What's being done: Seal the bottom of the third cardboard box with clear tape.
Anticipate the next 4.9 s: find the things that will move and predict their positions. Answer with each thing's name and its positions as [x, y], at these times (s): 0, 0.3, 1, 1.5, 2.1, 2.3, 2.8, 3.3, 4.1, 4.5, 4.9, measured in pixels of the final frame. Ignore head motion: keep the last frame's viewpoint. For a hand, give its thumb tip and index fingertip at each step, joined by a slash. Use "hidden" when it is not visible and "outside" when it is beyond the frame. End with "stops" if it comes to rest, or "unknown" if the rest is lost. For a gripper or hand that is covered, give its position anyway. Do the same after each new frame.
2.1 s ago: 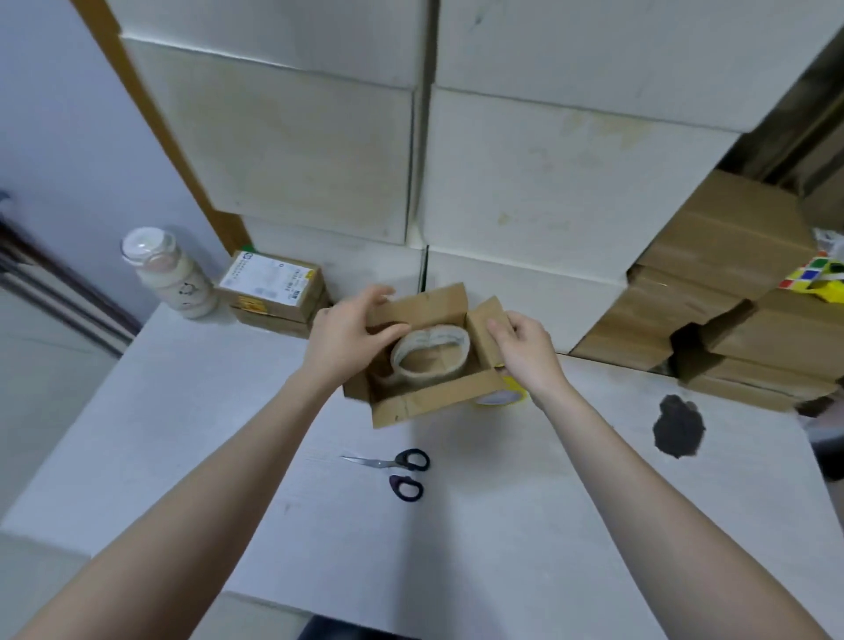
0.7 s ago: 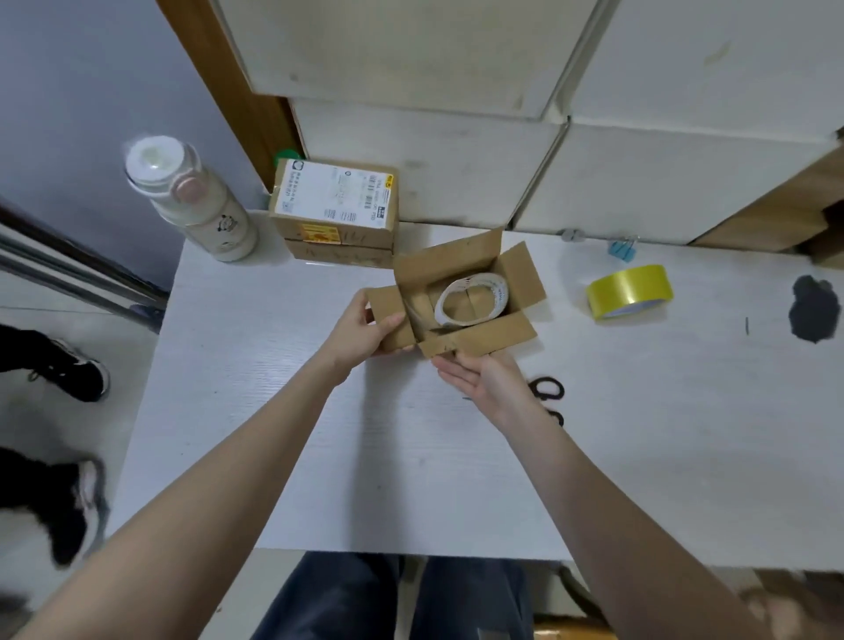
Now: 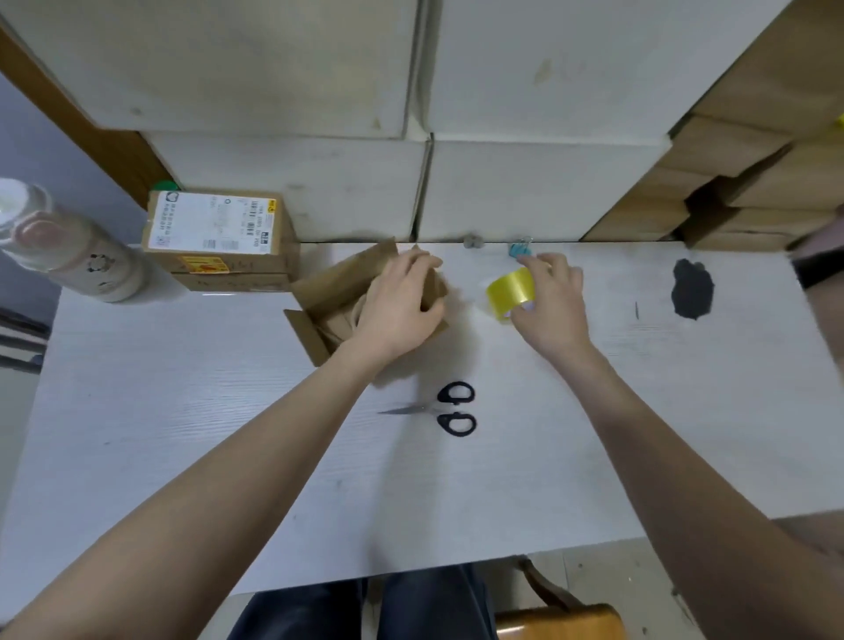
yellow tape roll: [514, 293] [511, 295] [502, 262] [414, 207] [417, 122] [435, 86] [423, 29] [418, 23] [443, 40] [418, 58] [406, 240]
left hand: [437, 296]/[436, 258] [458, 320]/[454, 260] [413, 284]/[424, 265] [369, 229]/[348, 159] [334, 137]/[316, 15] [337, 102]/outside outside outside outside outside [344, 147]/[352, 165]
right hand: [523, 305]/[522, 258] [526, 305]/[513, 264] [511, 296]/[549, 263] [421, 284]/[461, 230] [380, 223]/[471, 128] [367, 185]/[495, 76] [250, 82]/outside [136, 23]/outside [260, 48]/outside [249, 61]/[456, 21] [345, 235]/[360, 266]

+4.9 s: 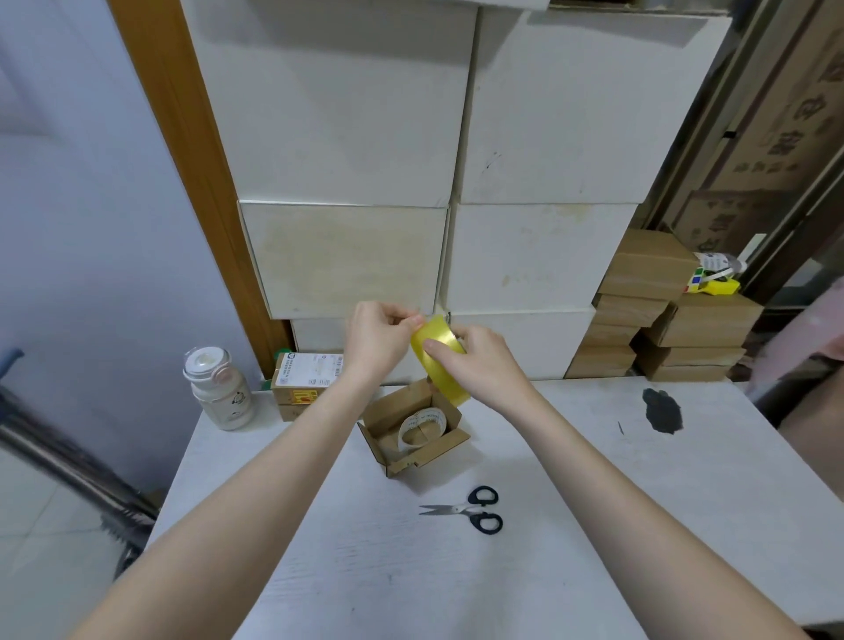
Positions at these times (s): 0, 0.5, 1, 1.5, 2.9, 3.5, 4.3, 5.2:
yellow tape roll: [442, 359] [453, 419] [450, 478] [440, 503] [429, 513] [429, 502] [419, 488] [423, 476]
left hand: [419, 313]/[421, 319] [423, 346]/[423, 352] [425, 422]/[423, 425] [402, 427]/[401, 436] [405, 453]/[394, 454] [393, 484]/[411, 451] [392, 460]/[414, 447] [415, 439]/[416, 444]
right hand: [424, 340]/[429, 354] [429, 379]/[436, 408] [431, 460]/[430, 470] [414, 466]/[425, 485] [414, 474]/[414, 473] [414, 468]/[413, 463] [407, 454]/[414, 454] [414, 461]/[416, 473]

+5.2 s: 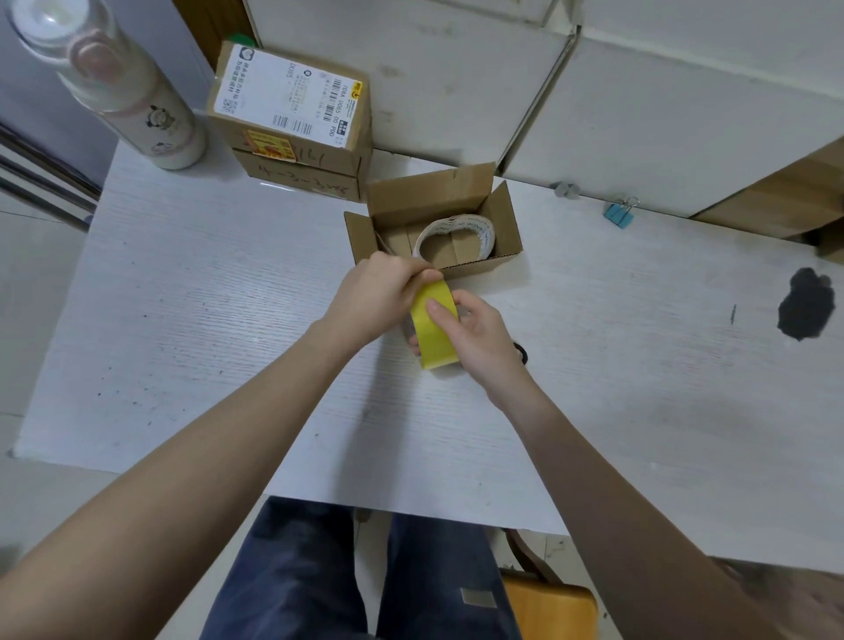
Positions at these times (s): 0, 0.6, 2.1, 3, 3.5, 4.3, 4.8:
small open cardboard box with white tape roll: [435, 230] [446, 244] [470, 205] [469, 204] [455, 225] [450, 228] [453, 216]
yellow tape roll: [434, 323] [441, 339] [444, 310] [430, 308] [366, 311] [362, 315] [360, 319]
black-handled scissors: [514, 354] [514, 354] [514, 354] [530, 375] [521, 345] [440, 302] [449, 318]
left hand: [436, 267]/[437, 269] [436, 253]/[430, 272] [453, 214]/[445, 227] [434, 262]/[449, 240] [389, 259]/[409, 235] [382, 266]/[402, 236] [389, 271]/[397, 227]
right hand: [427, 302]/[426, 314] [427, 292]/[422, 320] [443, 252]/[436, 272] [523, 375]/[540, 378] [480, 338]/[508, 356] [426, 305]/[460, 326] [434, 329]/[479, 338]

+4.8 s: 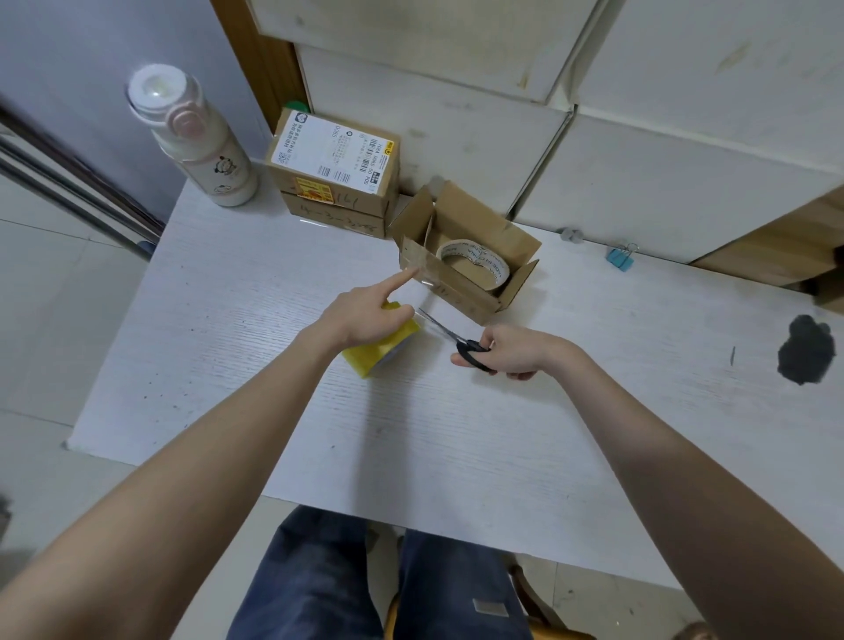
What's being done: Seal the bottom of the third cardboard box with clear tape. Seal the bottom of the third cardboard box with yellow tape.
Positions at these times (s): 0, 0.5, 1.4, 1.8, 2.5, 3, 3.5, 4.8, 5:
small open cardboard box with white tape roll: [466, 257] [466, 257] [462, 243] [468, 251] [468, 242] [478, 258] [464, 273] [487, 258] [487, 258]
yellow tape roll: [380, 340] [382, 329] [366, 318] [356, 322] [356, 322] [356, 322] [356, 322] [353, 316] [355, 315]
black-handled scissors: [459, 343] [490, 354] [463, 359] stops
left hand: [407, 300]/[417, 262] [405, 322]/[399, 271] [385, 334]/[374, 286] [421, 260]/[432, 245] [422, 254]/[425, 258] [422, 258]/[433, 266] [436, 244]/[403, 248] [374, 330]/[386, 314] [397, 342]/[373, 304]
right hand: [445, 354]/[486, 364] [464, 369]/[508, 359] [446, 274]/[460, 249] [433, 266]/[440, 264] [455, 268]/[449, 266] [453, 280]/[449, 278] [511, 257]/[529, 238] [396, 339]/[395, 309] [408, 337]/[401, 311]

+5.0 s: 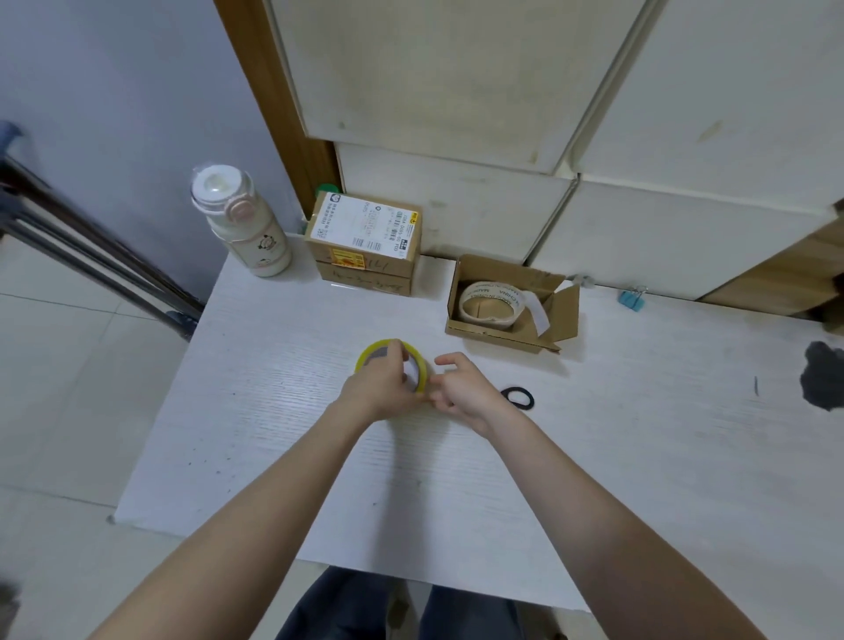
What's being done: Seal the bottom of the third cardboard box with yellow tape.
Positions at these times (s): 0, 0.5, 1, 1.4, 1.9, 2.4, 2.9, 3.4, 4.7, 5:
yellow tape roll: [393, 369] [428, 304] outside hidden hidden hidden [753, 191] [523, 390] [483, 375] [482, 367]
left hand: [432, 393]/[406, 358] [446, 329]/[413, 251] outside unknown
right hand: [442, 388]/[433, 363] [425, 322]/[418, 337] [566, 37]/outside unknown

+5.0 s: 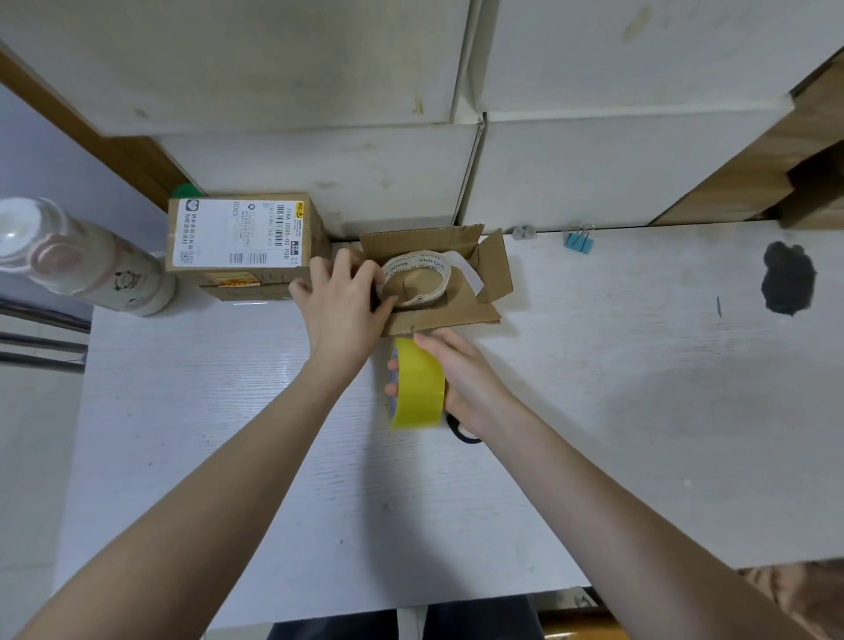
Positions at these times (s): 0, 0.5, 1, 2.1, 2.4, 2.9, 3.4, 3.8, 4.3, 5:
small open cardboard box with white tape roll: [433, 281] [427, 275] [428, 278] [422, 273] [421, 271] [412, 281] [411, 286] [407, 291] [407, 295] [417, 284]
yellow tape roll: [417, 383] [417, 376] [420, 362] [414, 359] [410, 354] [407, 369] [403, 374] [405, 376] [398, 378] [416, 378]
left hand: [389, 295]/[372, 286] [392, 334]/[438, 302] [374, 323]/[419, 294] [412, 308]/[421, 302] [408, 301]/[408, 296] [399, 292]/[392, 295] [396, 299]/[395, 312] [396, 318]/[387, 327] [393, 325]/[377, 332] [406, 299]/[393, 318]
right hand: [411, 334]/[407, 342] [406, 326]/[404, 334] [407, 331]/[399, 341] [409, 349]/[397, 337] [405, 338]/[397, 344] [396, 320]/[382, 349] [393, 334]/[381, 360] [390, 331]/[386, 350] [385, 359]/[379, 364] [404, 336]/[392, 355]

